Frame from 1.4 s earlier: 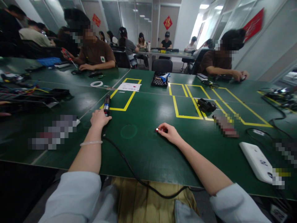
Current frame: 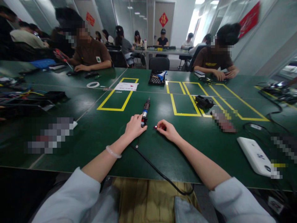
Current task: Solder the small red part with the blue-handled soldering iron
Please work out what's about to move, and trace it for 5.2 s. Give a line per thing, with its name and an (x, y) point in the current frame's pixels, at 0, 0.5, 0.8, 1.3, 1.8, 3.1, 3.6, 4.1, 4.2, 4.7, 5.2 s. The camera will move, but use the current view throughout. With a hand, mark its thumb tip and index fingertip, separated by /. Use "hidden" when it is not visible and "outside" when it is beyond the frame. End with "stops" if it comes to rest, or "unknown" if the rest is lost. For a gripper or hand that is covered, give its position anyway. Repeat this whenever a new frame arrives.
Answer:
blue-handled soldering iron: (145, 113) (156, 118) (157, 117) (152, 114) (116, 106) (107, 107) stops
small red part: (156, 126) (155, 128) (154, 128) hidden hidden (142, 118) (155, 128) stops
left hand: (146, 126)/(143, 116) (153, 132)/(154, 120) (156, 132)/(155, 120) (151, 126)/(148, 115) (118, 115)/(112, 112) (142, 120)/(143, 119) (156, 127)/(158, 123) (157, 128)/(156, 127) (158, 129)/(156, 127) (154, 129)/(155, 124) (113, 115)/(105, 108)

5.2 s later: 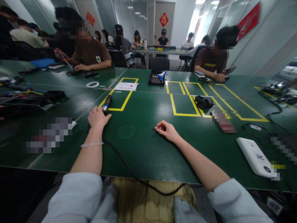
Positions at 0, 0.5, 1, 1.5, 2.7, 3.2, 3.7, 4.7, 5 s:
blue-handled soldering iron: (106, 106) (112, 106) (145, 113) (156, 117) (150, 113) (126, 107) (103, 106) stops
left hand: (112, 115)/(104, 108) (118, 117)/(112, 112) (145, 126)/(144, 116) (154, 132)/(154, 120) (149, 124)/(146, 114) (128, 115)/(123, 109) (108, 114)/(101, 110) (153, 127)/(155, 123) (155, 128)/(157, 124)

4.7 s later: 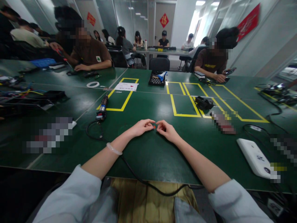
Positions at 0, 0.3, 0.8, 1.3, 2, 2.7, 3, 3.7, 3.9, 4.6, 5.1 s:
blue-handled soldering iron: (103, 107) (103, 107) (103, 107) (103, 107) (103, 106) (135, 110) (153, 116) (156, 116) (151, 114) (109, 106) (108, 105)
left hand: (154, 127)/(156, 124) (155, 129)/(158, 124) (156, 129)/(155, 127) (156, 131)/(155, 129) (110, 117)/(103, 111) (138, 122)/(135, 113) (151, 130)/(151, 118) (155, 129)/(154, 117) (150, 126)/(148, 115) (111, 115)/(105, 109) (109, 111)/(107, 112)

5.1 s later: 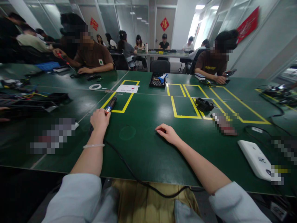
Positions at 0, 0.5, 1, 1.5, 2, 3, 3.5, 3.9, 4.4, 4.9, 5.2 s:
blue-handled soldering iron: (110, 107) (109, 109) (109, 109) (109, 109) (109, 109) (115, 109) (150, 116) (157, 119) (158, 118) (145, 113) (121, 108)
left hand: (111, 113)/(109, 113) (155, 130)/(158, 126) (155, 126)/(155, 129) (156, 132)/(155, 129) (156, 132)/(155, 129) (120, 120)/(115, 115) (149, 130)/(148, 119) (155, 134)/(155, 121) (156, 132)/(156, 120) (144, 125)/(144, 115) (123, 117)/(118, 110)

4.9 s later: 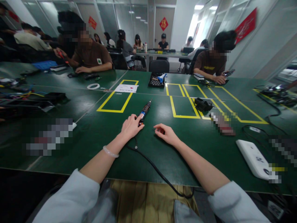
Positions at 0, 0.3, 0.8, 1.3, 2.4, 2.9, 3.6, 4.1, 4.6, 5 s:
blue-handled soldering iron: (143, 113) (119, 108) (101, 108) (100, 108) (100, 110) (100, 110) (100, 110) (100, 109) (116, 109) (146, 115)
left hand: (143, 125)/(142, 115) (121, 117)/(117, 110) (106, 117)/(100, 112) (104, 115)/(101, 115) (153, 129)/(155, 128) (155, 133)/(153, 131) (143, 122)/(143, 120) (107, 119)/(99, 115) (121, 121)/(116, 116) (145, 130)/(144, 119)

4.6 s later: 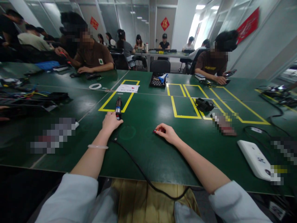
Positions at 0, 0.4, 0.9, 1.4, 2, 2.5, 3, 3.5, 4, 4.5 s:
blue-handled soldering iron: (118, 108) (148, 115) (156, 120) (157, 118) (135, 111) (109, 107) stops
left hand: (123, 120)/(117, 115) (147, 129)/(145, 119) (155, 135)/(155, 123) (157, 131)/(154, 120) (135, 121)/(131, 113) (112, 116)/(106, 111) (109, 113)/(107, 114) (154, 130)/(156, 126) (157, 130)/(156, 129) (157, 132)/(156, 128)

